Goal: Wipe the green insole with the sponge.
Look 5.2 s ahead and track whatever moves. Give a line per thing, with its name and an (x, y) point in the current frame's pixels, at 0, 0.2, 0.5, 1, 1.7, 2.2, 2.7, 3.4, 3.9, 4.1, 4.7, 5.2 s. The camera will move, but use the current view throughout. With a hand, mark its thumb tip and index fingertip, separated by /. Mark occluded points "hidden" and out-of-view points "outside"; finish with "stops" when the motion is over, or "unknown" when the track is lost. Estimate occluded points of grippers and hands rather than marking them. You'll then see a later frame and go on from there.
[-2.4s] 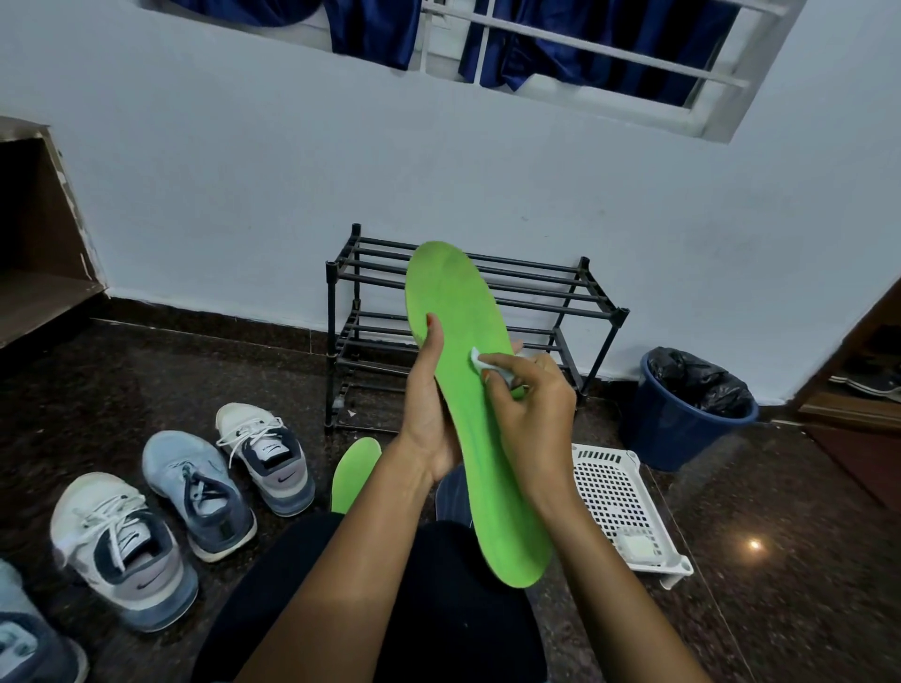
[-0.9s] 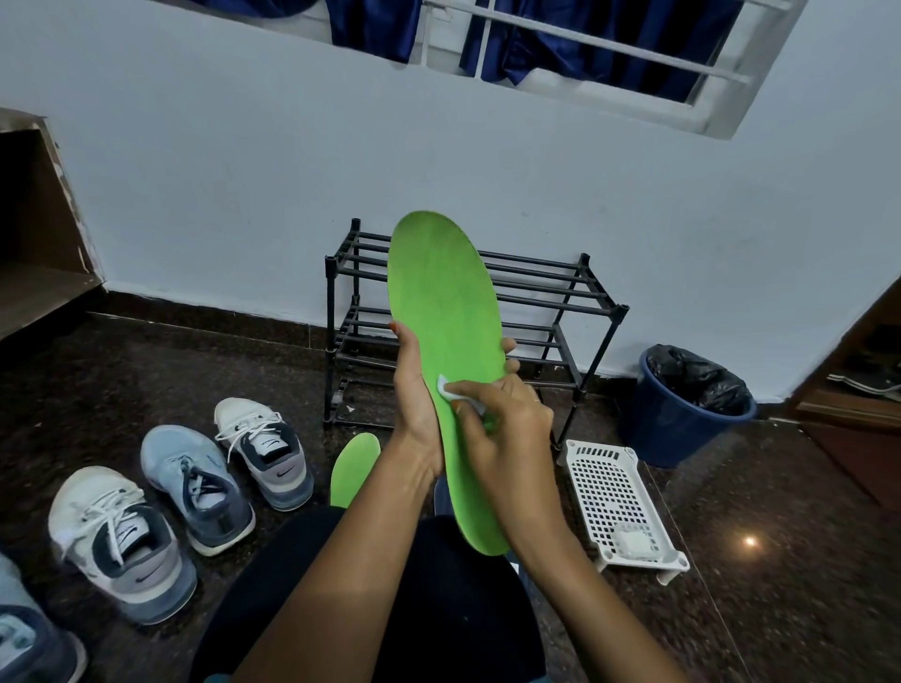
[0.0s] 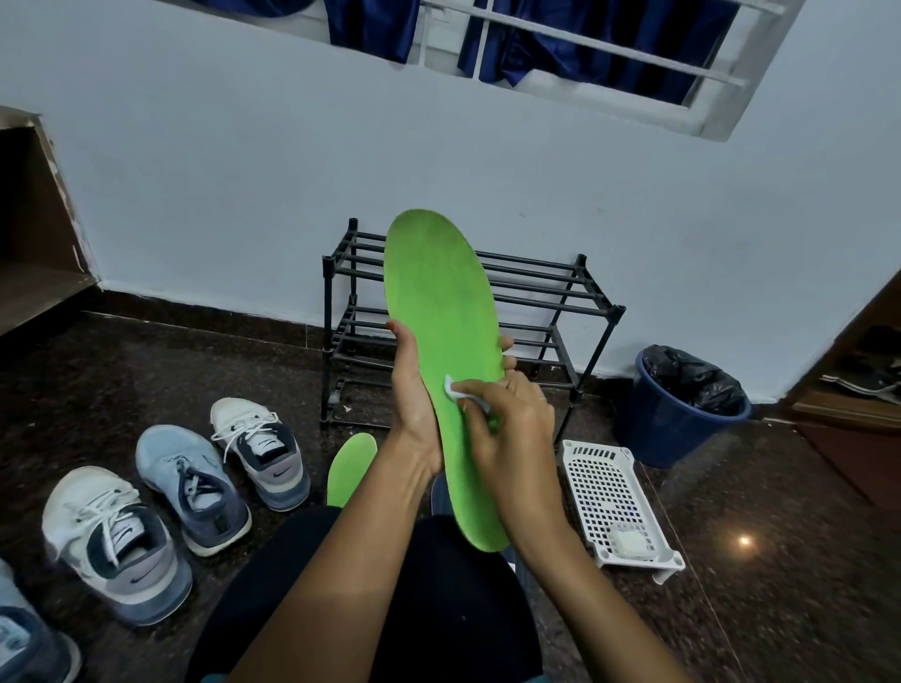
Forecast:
small white sponge: (460, 391) (462, 389) (451, 401) (448, 406) (448, 396) (449, 405) (462, 403) (468, 392) (465, 402) (475, 375) (472, 376) (467, 385)
right hand: (460, 399)/(448, 383) (463, 398)/(449, 378) (456, 407)/(445, 391) (458, 416)/(447, 402) (459, 406)/(451, 392) (457, 415)/(451, 400) (470, 412)/(463, 400) (478, 407)/(475, 392) (472, 416)/(467, 399) (486, 396)/(481, 372) (485, 385)/(477, 372) (476, 393)/(468, 385)

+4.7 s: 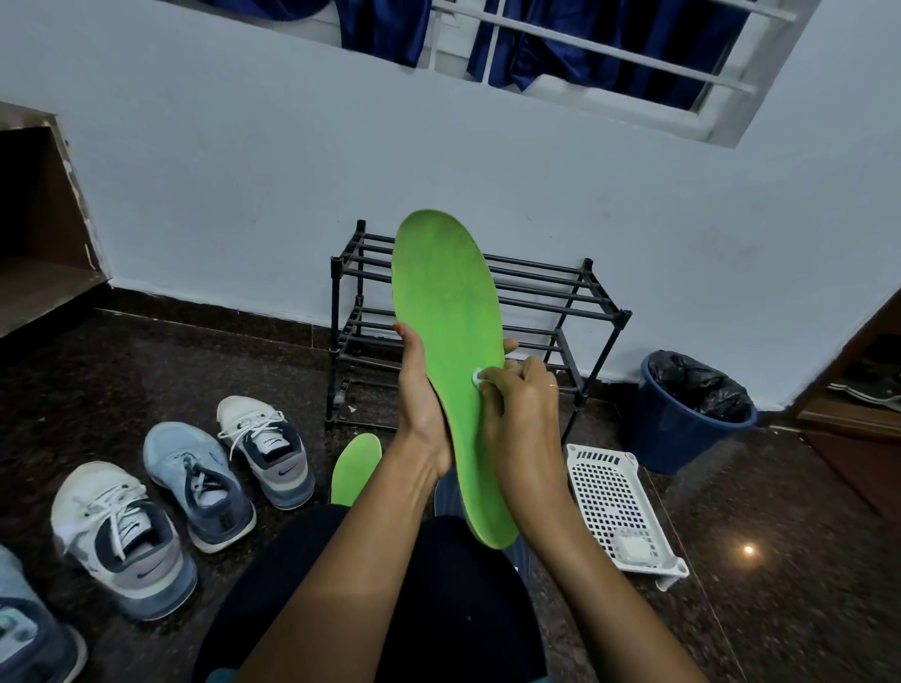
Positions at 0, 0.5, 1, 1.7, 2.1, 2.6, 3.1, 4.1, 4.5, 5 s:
small white sponge: (479, 377) (474, 387) (459, 405) (457, 398) (448, 421) (440, 426) (438, 426) (438, 403) (448, 383) (451, 389)
left hand: (406, 321)/(505, 335) (406, 319)/(509, 334) (398, 317)/(505, 332) (387, 316)/(497, 332) (384, 315)/(498, 332) (384, 310)/(502, 330) (389, 307)/(500, 330) (403, 305)/(501, 337) stops
right hand: (492, 387)/(485, 374) (483, 395)/(475, 387) (470, 410)/(460, 399) (471, 408)/(460, 396) (460, 428)/(451, 415) (450, 434)/(440, 423) (447, 435)/(436, 421) (451, 416)/(441, 401) (458, 395)/(450, 381) (459, 397)/(452, 387)

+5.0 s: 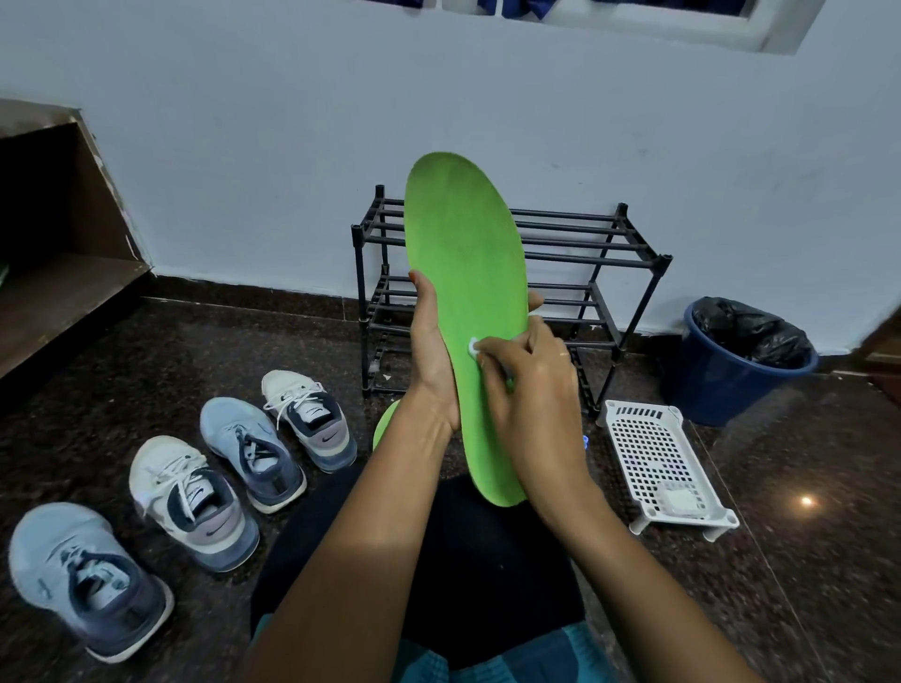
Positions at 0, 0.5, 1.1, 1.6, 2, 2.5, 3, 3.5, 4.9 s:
green insole: (480, 310) (474, 308) (486, 273) (479, 271) (473, 272) (476, 274) (473, 273) stops
small white sponge: (476, 346) (483, 375) (508, 331) (506, 334) (491, 351) (489, 350) (483, 348) (486, 343) (482, 354)
left hand: (421, 267)/(525, 288) (416, 264)/(525, 285) (448, 273)/(555, 308) (441, 275)/(545, 312) (435, 278)/(535, 307) (438, 279)/(538, 308) (434, 279)/(530, 301) stops
right hand: (484, 354)/(477, 345) (483, 382)/(472, 365) (514, 347)/(511, 337) (515, 359)/(508, 340) (504, 362)/(494, 355) (499, 361)/(489, 351) (491, 358)/(481, 350) (492, 350)/(481, 338) (480, 363)/(474, 347)

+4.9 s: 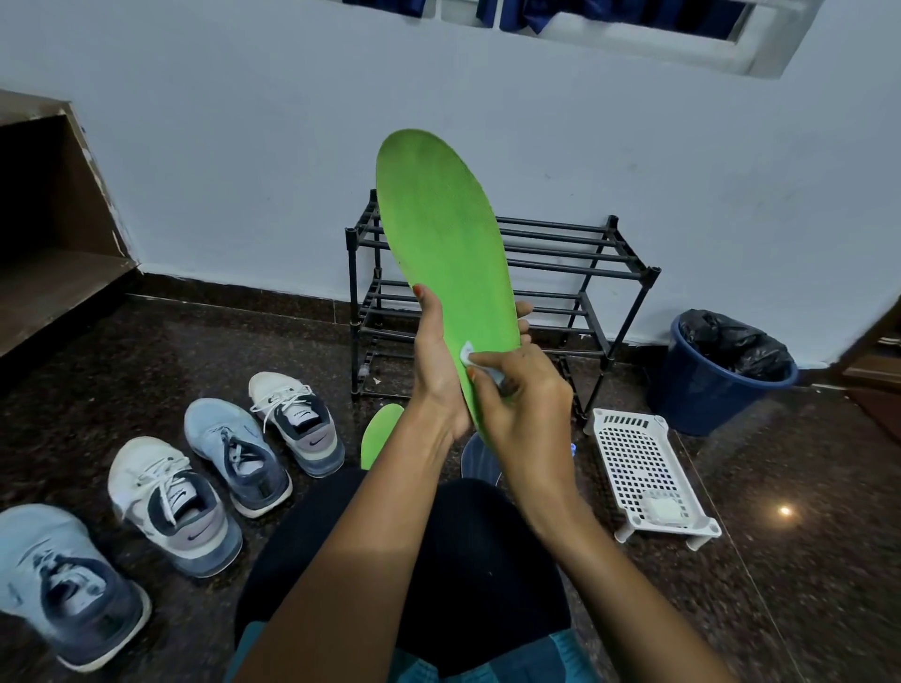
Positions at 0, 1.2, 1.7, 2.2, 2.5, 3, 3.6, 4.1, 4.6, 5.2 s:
small white sponge: (476, 360) (478, 358) (485, 351) (484, 348) (475, 363) (473, 360) (475, 364) (485, 352) (497, 351) (502, 353)
right hand: (474, 370)/(468, 354) (477, 362)/(469, 346) (485, 357)/(480, 340) (485, 347)/(477, 334) (471, 366)/(462, 352) (471, 362)/(461, 345) (476, 367)/(465, 353) (485, 356)/(474, 341) (499, 353)/(491, 337) (505, 354)/(497, 339)

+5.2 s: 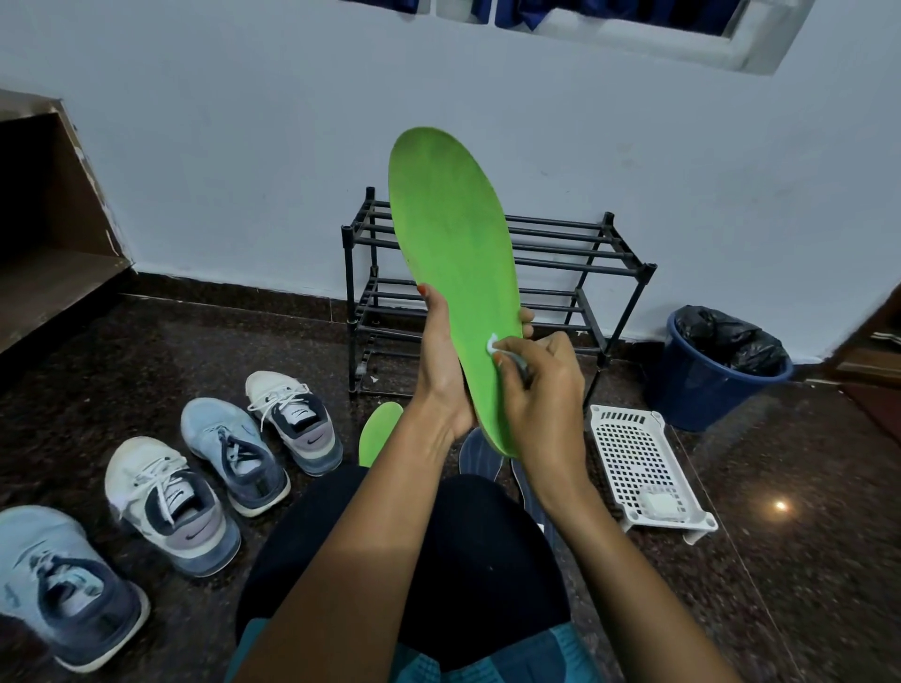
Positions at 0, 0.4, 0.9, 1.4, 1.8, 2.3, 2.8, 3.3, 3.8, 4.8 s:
green insole: (469, 277) (459, 274) (466, 275) (471, 278) (463, 280) (466, 278) (468, 282) (465, 270) (458, 254) (453, 253)
small white sponge: (500, 349) (476, 373) (496, 354) (501, 345) (475, 364) (481, 351) (505, 345) (507, 329) (483, 350) (471, 369)
left hand: (427, 283)/(528, 309) (420, 277)/(521, 310) (424, 282)/(521, 309) (430, 283)/(528, 309) (425, 279)/(523, 311) (428, 279)/(532, 309) (428, 280)/(525, 300) (478, 280)/(539, 321) (422, 273)/(525, 296) (418, 271)/(520, 298)
right hand: (502, 350)/(494, 335) (467, 377)/(461, 361) (493, 358)/(488, 342) (501, 349)/(494, 332) (470, 367)/(462, 350) (482, 353)/(474, 339) (504, 345)/(503, 329) (502, 326)/(504, 310) (482, 354)/(476, 338) (462, 373)/(457, 357)

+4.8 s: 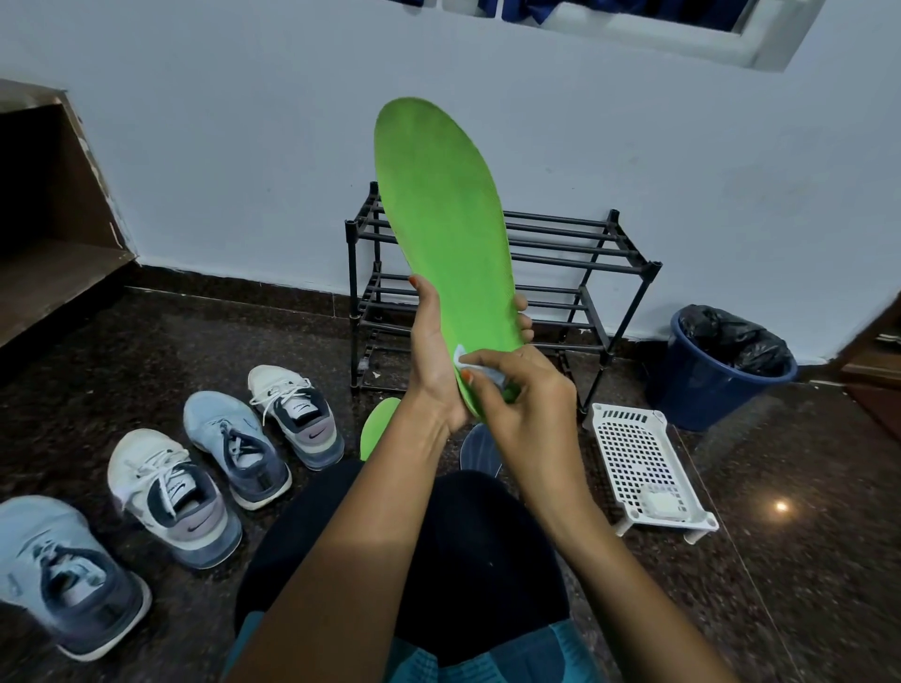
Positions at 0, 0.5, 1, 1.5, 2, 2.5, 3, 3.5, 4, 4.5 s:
small white sponge: (474, 365) (474, 363) (476, 355) (479, 349) (495, 348) (477, 369) (471, 370) (481, 356) (488, 356) (478, 365)
right hand: (466, 369)/(460, 352) (468, 364)/(463, 346) (468, 361)/(460, 344) (473, 351)/(468, 334) (487, 349)/(481, 333) (469, 370)/(461, 355) (465, 372)/(455, 358) (473, 361)/(467, 347) (483, 359)/(474, 344) (474, 370)/(463, 357)

